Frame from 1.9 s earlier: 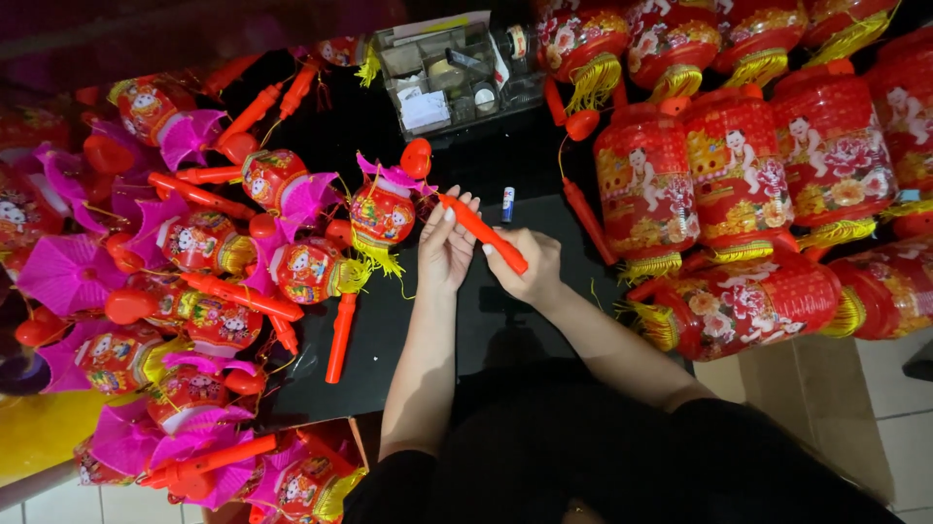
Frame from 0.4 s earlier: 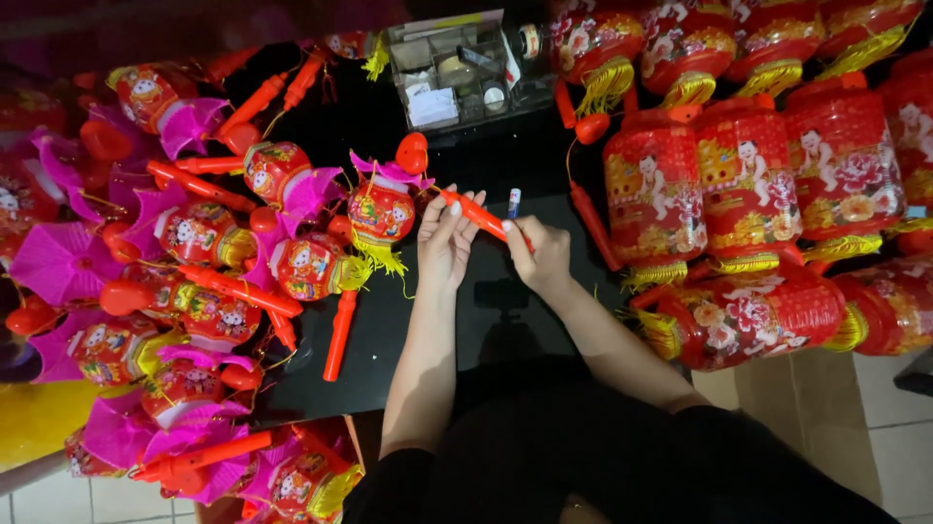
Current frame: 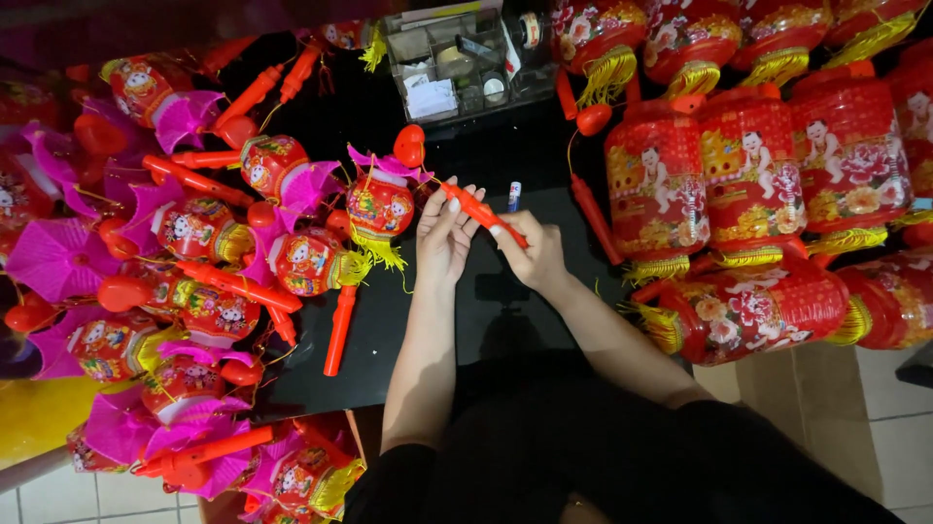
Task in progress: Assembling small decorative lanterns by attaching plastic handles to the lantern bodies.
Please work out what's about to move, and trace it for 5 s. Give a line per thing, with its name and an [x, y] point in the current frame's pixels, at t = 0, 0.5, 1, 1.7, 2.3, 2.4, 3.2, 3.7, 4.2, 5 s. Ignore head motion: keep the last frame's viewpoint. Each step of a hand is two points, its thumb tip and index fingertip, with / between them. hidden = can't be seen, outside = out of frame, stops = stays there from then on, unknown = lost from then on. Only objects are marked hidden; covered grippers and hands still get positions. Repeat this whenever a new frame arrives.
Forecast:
small red lantern with pink roof and yellow tassel: [380, 204] [380, 204] [380, 204] [412, 241] [508, 279] [507, 289] [443, 277] [446, 248] [451, 229] [492, 349]
red plastic lantern handle: [485, 215] [483, 210] [490, 231] [536, 248] [608, 267] [606, 260] [543, 237] [525, 231] [526, 228] [544, 299]
left hand: [457, 203]/[454, 182] [458, 205]/[453, 181] [470, 220]/[468, 191] [464, 282]/[468, 267] [498, 301]/[487, 222] [493, 290]/[498, 241] [447, 294]/[477, 245] [422, 252]/[458, 228] [427, 237]/[451, 220] [474, 380]/[472, 294]
right hand: [494, 232]/[496, 223] [497, 221]/[489, 213] [502, 224]/[486, 230] [548, 236]/[522, 242] [603, 216]/[594, 286] [603, 213]/[591, 278] [560, 231]/[523, 213] [528, 213]/[504, 209] [527, 210]/[507, 207] [546, 329]/[531, 322]

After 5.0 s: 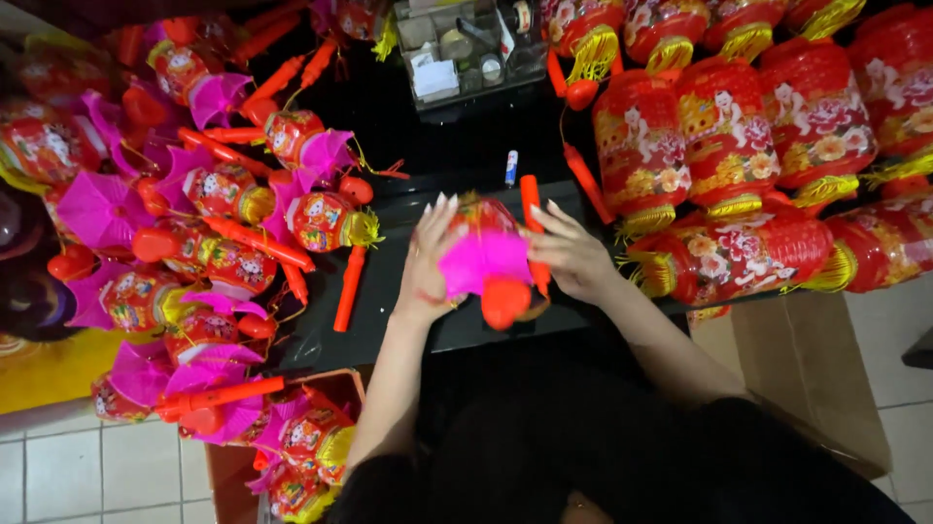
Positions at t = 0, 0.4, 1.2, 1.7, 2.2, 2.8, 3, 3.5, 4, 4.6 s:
small red lantern with pink roof and yellow tassel: [485, 247] [497, 284] [437, 252] [401, 245] stops
red plastic lantern handle: [535, 233] [535, 258] [546, 248] [539, 249] [512, 223] stops
left hand: [471, 298]/[469, 223] [485, 305]/[496, 308] [451, 259]/[415, 245] [518, 228]/[513, 205] [489, 214]/[486, 195] [485, 210]/[484, 194] stops
right hand: [538, 262]/[524, 255] [561, 318]/[534, 299] [546, 227]/[531, 223] [540, 242]/[529, 230] [541, 237]/[538, 233] [536, 239]/[540, 233] [546, 237]/[545, 252] [547, 236]/[548, 253] [537, 238]/[539, 249] [537, 242]/[543, 241]

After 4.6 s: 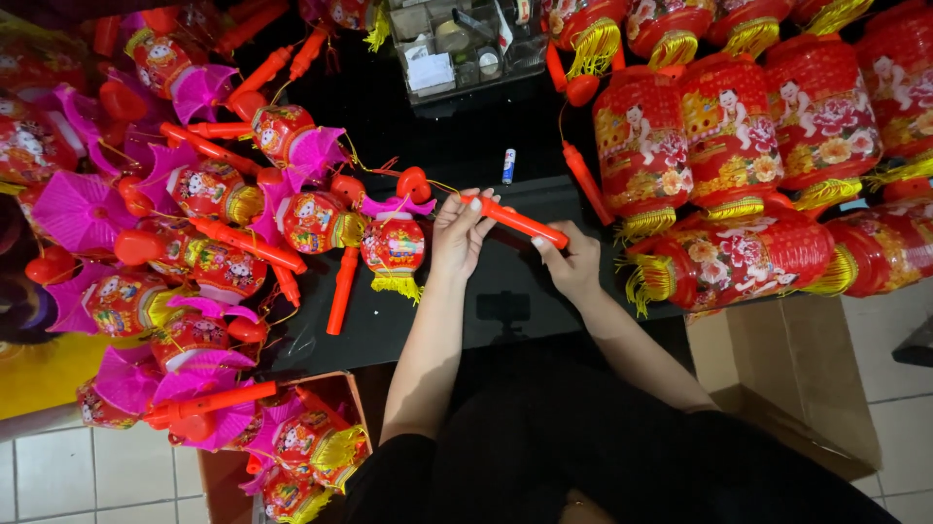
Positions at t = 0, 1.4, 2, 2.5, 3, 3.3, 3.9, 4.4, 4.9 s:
left hand: [478, 202]/[476, 191] [469, 201]/[480, 196] [466, 199]/[474, 200] [482, 201]/[491, 196] [485, 202]/[494, 196] [485, 208]/[492, 192] [493, 212]/[496, 185] [495, 215]/[496, 190] [507, 233]/[511, 204]
right hand: [536, 238]/[542, 237] [538, 244]/[552, 235] [520, 250]/[522, 242] [520, 247]/[522, 233] [520, 245]/[522, 225] [526, 244]/[522, 225] [532, 240]/[530, 223] [517, 252]/[527, 227] [519, 260]/[529, 234]

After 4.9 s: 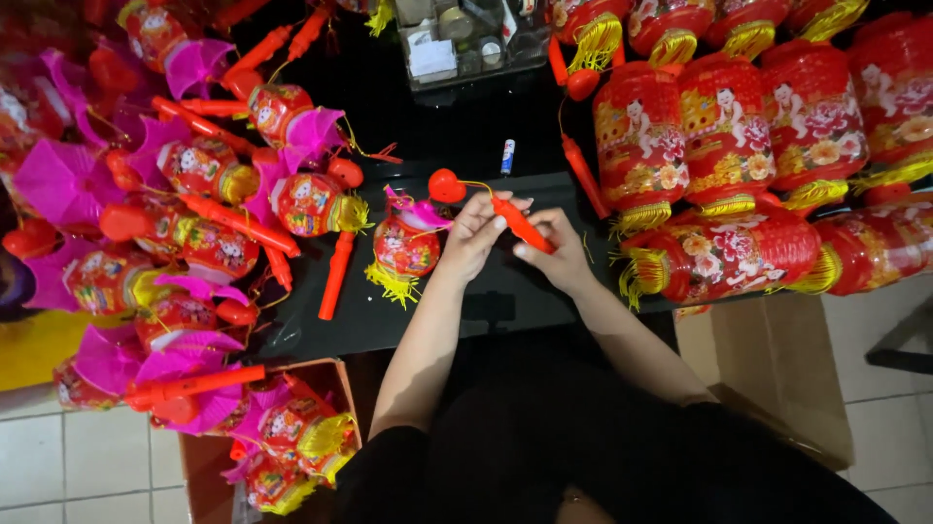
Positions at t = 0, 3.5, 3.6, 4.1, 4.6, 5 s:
small red lantern with pink roof and yellow tassel: [407, 243] hidden [508, 183] [585, 185] [535, 205] [532, 229]
red plastic lantern handle: [522, 224] hidden [506, 167] [524, 191] [467, 207] [434, 243]
small red lantern with pink roof and yellow tassel: [201, 399] [189, 421] [190, 420] [191, 389] [198, 391] [206, 392]
red plastic lantern handle: [201, 384] [171, 366] [174, 354] [191, 310] [208, 331] [208, 331]
left hand: [506, 220]/[510, 192] [203, 341]/[136, 379] [205, 325]/[136, 368] [232, 274]/[139, 326] [240, 321]/[136, 368] [473, 282]/[402, 216]

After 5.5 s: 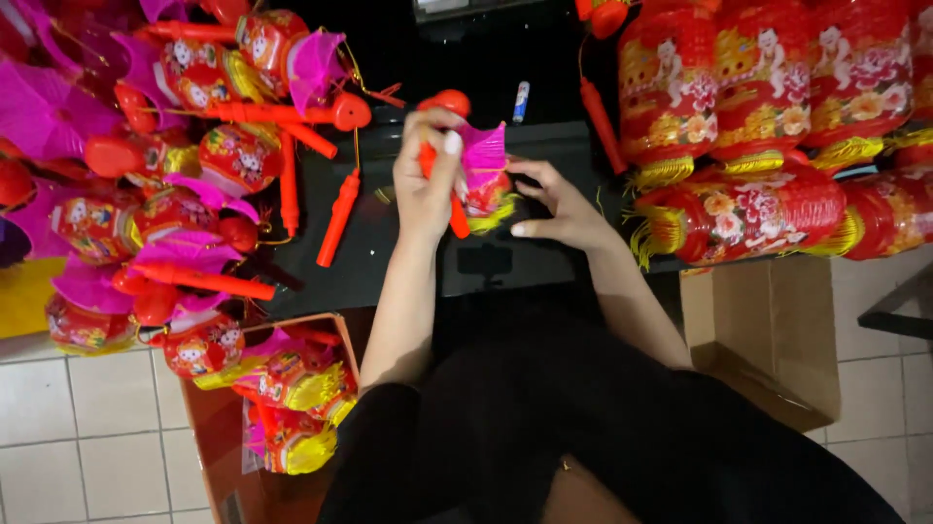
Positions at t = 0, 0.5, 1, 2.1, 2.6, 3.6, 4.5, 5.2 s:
small red lantern with pink roof and yellow tassel: [483, 182] [488, 193] [502, 217] [502, 198] [538, 246] [505, 149] [533, 138] [483, 164]
red plastic lantern handle: [443, 189] [529, 230] [465, 244] [568, 199] [577, 164] [560, 172] [580, 168] [558, 179]
left hand: [464, 151]/[464, 171] [548, 236]/[542, 230] [439, 186]/[463, 202] [464, 201]/[471, 190] [503, 294]/[501, 175] [533, 198]/[476, 127] [485, 195]/[486, 180] [503, 203]/[468, 145]
right hand: [509, 239]/[507, 163] [501, 205]/[509, 156] [532, 194]/[518, 179] [557, 211]/[553, 176] [574, 186]/[571, 140] [504, 203]/[531, 119] [529, 182]/[566, 125] [517, 183]/[533, 150]

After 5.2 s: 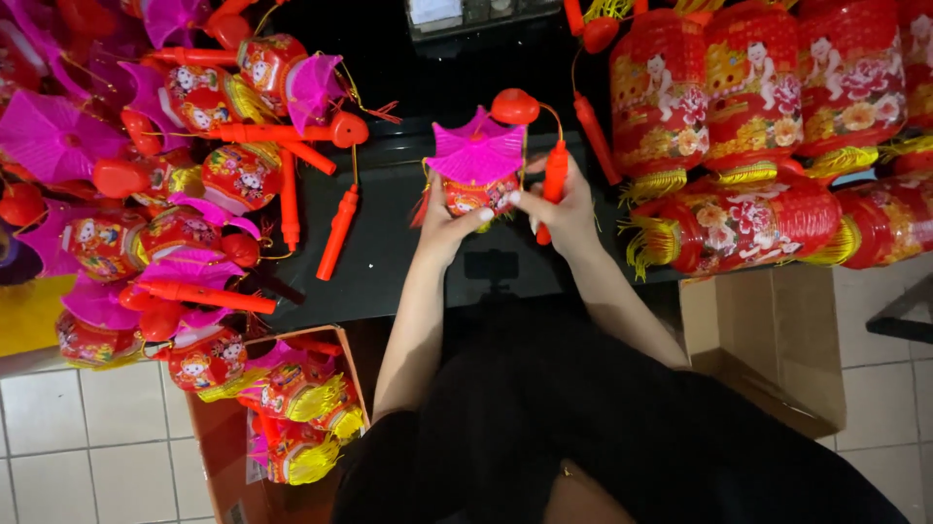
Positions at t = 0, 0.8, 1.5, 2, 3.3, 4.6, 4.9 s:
small red lantern with pink roof and yellow tassel: [478, 178] [486, 186] [481, 182] [506, 186] [497, 154] [517, 180] [491, 184]
left hand: [499, 216]/[464, 158] [504, 231]/[469, 160] [504, 227]/[463, 157] [525, 241]/[490, 172] [505, 216]/[499, 181] [499, 229]/[472, 152] [501, 223]/[476, 166]
right hand: [511, 196]/[527, 163] [523, 199]/[523, 168] [523, 199]/[526, 182] [525, 211]/[527, 193] [539, 177]/[542, 147] [533, 204]/[542, 145] [514, 199]/[518, 160]

